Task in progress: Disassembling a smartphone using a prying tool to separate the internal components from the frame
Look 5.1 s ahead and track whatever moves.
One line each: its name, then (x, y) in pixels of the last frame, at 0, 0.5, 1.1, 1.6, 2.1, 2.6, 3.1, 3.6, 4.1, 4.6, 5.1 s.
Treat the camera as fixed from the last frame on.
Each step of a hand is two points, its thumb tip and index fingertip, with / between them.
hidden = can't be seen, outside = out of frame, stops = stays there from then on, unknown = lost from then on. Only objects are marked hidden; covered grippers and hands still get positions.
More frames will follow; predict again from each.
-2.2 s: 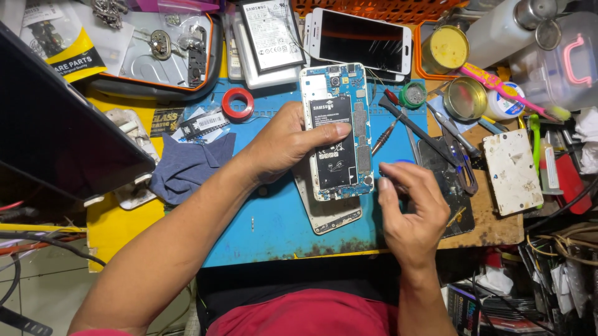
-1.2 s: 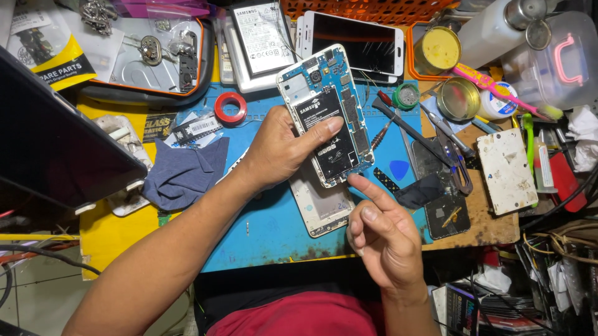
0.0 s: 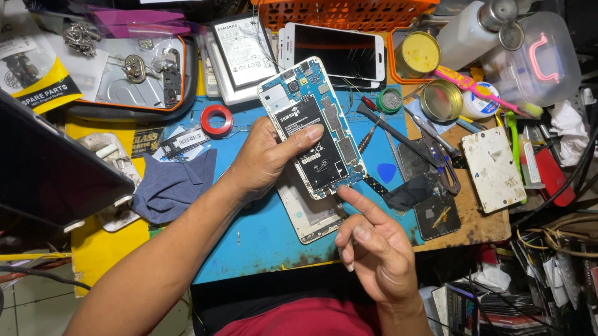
opened Samsung phone chassis with battery: (313, 128) (313, 129) (314, 131) (314, 131) (313, 130) (312, 130) (313, 133) (320, 150) (328, 167) (391, 168) (336, 185)
left hand: (319, 131)/(316, 138) (318, 131)/(319, 136) (319, 132)/(325, 132) (320, 132)/(326, 131) (319, 132)/(324, 132) (318, 132)/(324, 132) (320, 134)/(326, 134) (330, 150)/(328, 151) (335, 163)/(341, 159) (314, 121)/(312, 176) (336, 162)/(372, 184)
right hand: (357, 229)/(342, 190) (359, 232)/(343, 191) (358, 231)/(344, 190) (358, 230)/(343, 190) (359, 229)/(344, 190) (359, 228)/(343, 189) (359, 223)/(350, 191) (356, 191)/(347, 173) (361, 202)/(339, 187) (399, 182)/(402, 176) (365, 170)/(364, 178)

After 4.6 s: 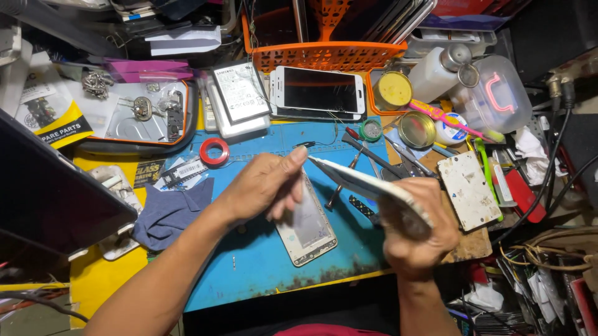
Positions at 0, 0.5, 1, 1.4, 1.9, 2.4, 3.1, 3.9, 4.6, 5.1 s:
opened Samsung phone chassis with battery: (372, 191) (324, 208) (307, 187) (290, 165) (297, 171) (302, 176) (307, 183) stops
black plastic prying card: (388, 215) (388, 215) (388, 215) (388, 215) (401, 222) (367, 203) (330, 173) (322, 174) (321, 172) (317, 176)
left hand: (301, 151)/(302, 201) (323, 188)/(356, 206) (292, 154)/(334, 188) (270, 129)/(317, 161) (273, 135)/(326, 167) (281, 141)/(330, 188) (297, 155)/(334, 184) (303, 157)/(340, 180) stops
right hand: (379, 204)/(382, 198) (350, 194)/(350, 201) (372, 174)/(378, 150) (398, 218)/(393, 198) (388, 230)/(398, 218) (369, 201)/(378, 185) (333, 155)/(342, 151) (328, 152)/(335, 153) (328, 150)/(333, 153) (322, 156)/(327, 157)

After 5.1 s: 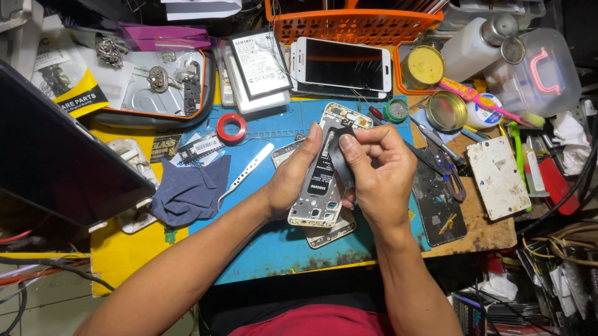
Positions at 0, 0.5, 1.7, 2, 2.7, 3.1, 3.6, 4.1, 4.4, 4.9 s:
black plastic prying card: (340, 159) (336, 174) (335, 178) (376, 162) (523, 17) (402, 140) (340, 152) (335, 156) (331, 165) (332, 166)
left hand: (324, 136)/(362, 160) (321, 135)/(358, 161) (315, 129)/(350, 163) (316, 129)/(354, 167) (305, 123)/(355, 181) (313, 123)/(357, 172) (319, 131)/(353, 164) (317, 126)/(355, 156) (315, 125)/(356, 154) (316, 123)/(355, 162)
right hand: (345, 138)/(350, 139) (345, 147)/(347, 145) (341, 156)/(344, 150) (381, 135)/(388, 127) (526, 10)/(526, 3) (413, 114)/(421, 110) (348, 128)/(353, 128) (342, 133)/(346, 132) (339, 138)/(343, 137) (335, 143)/(340, 145)

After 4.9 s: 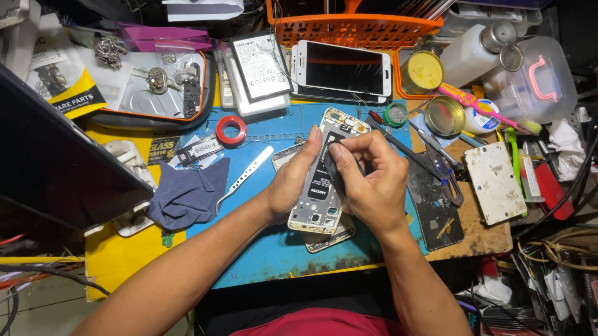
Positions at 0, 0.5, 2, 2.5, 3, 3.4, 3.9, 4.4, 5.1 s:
opened Samsung phone chassis with battery: (328, 171) (331, 172) (326, 170) (327, 171) (326, 171) (326, 170) (325, 171) (318, 159) (315, 158)
black plastic prying card: (335, 172) (336, 174) (333, 157) (332, 165) (327, 177) (328, 181) (321, 196) (399, 157) (380, 221)
thin black speckled prying strip: (389, 206) (389, 206) (389, 206) (389, 206) (389, 206) (389, 206) (389, 206) (389, 206) (376, 193)
left hand: (319, 129)/(357, 168) (320, 139)/(359, 167) (320, 138)/(357, 175) (318, 138)/(357, 166) (314, 136)/(358, 155) (316, 135)/(355, 163) (322, 129)/(358, 163) (304, 122)/(347, 167) (306, 117)/(345, 168)
right hand: (338, 149)/(343, 151) (338, 155)/(339, 153) (340, 140)/(343, 137) (337, 150)/(338, 143) (332, 160)/(331, 154) (329, 164)/(328, 159) (320, 184)/(322, 178) (410, 144)/(412, 140) (377, 200)/(379, 194)

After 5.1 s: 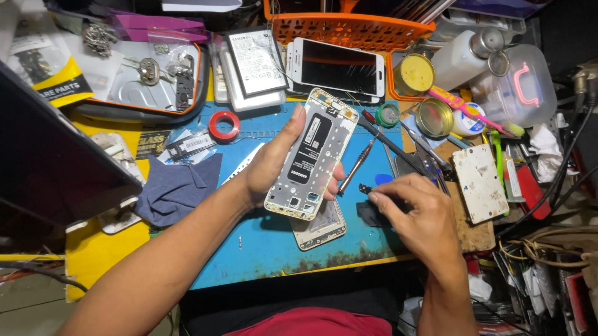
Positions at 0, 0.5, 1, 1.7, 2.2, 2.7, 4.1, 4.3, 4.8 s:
opened Samsung phone chassis with battery: (312, 154) (314, 155) (315, 163) (315, 174) (312, 177) (315, 180) (321, 175) stops
thin black speckled prying strip: (370, 190) (370, 193) (510, 30) (342, 155) (324, 154) (324, 161) (319, 164) (315, 169) hidden
left hand: (305, 112)/(342, 164) (308, 108)/(344, 161) (308, 115)/(351, 168) (319, 121)/(345, 185) (322, 124)/(344, 189) (323, 128)/(347, 180) (327, 128)/(343, 170) (329, 130)/(344, 172) (328, 129)/(338, 168)
right hand: (371, 197)/(373, 191) (377, 197)/(379, 190) (517, 38)/(513, 27) (352, 158)/(351, 150) (331, 158)/(331, 148) (329, 166)/(329, 156) (325, 169)/(324, 167) (322, 170)/(321, 170) (314, 178)/(314, 178)

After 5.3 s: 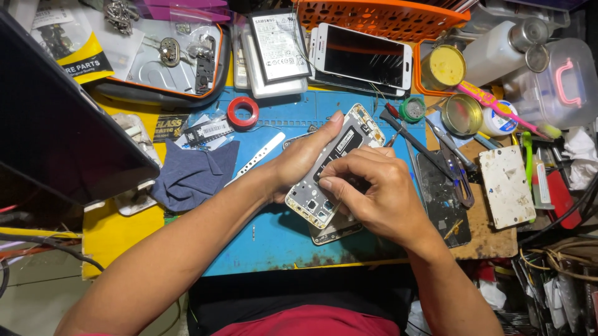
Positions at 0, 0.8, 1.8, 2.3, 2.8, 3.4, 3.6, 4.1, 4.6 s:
left hand: (347, 116)/(354, 154) (353, 117)/(357, 162) (349, 117)/(359, 160) (352, 115)/(361, 161) (359, 115)/(364, 163) (359, 113)/(364, 161) (367, 113)/(370, 161) (364, 118)/(370, 165) (362, 122)/(370, 167)
right hand: (324, 181)/(327, 181) (328, 177)/(332, 177) (337, 164)/(337, 165) (335, 173)/(335, 167) (336, 168)/(335, 162) (341, 163)/(339, 159) (339, 171)/(338, 169) (340, 172)/(344, 159) (347, 172)/(343, 164)

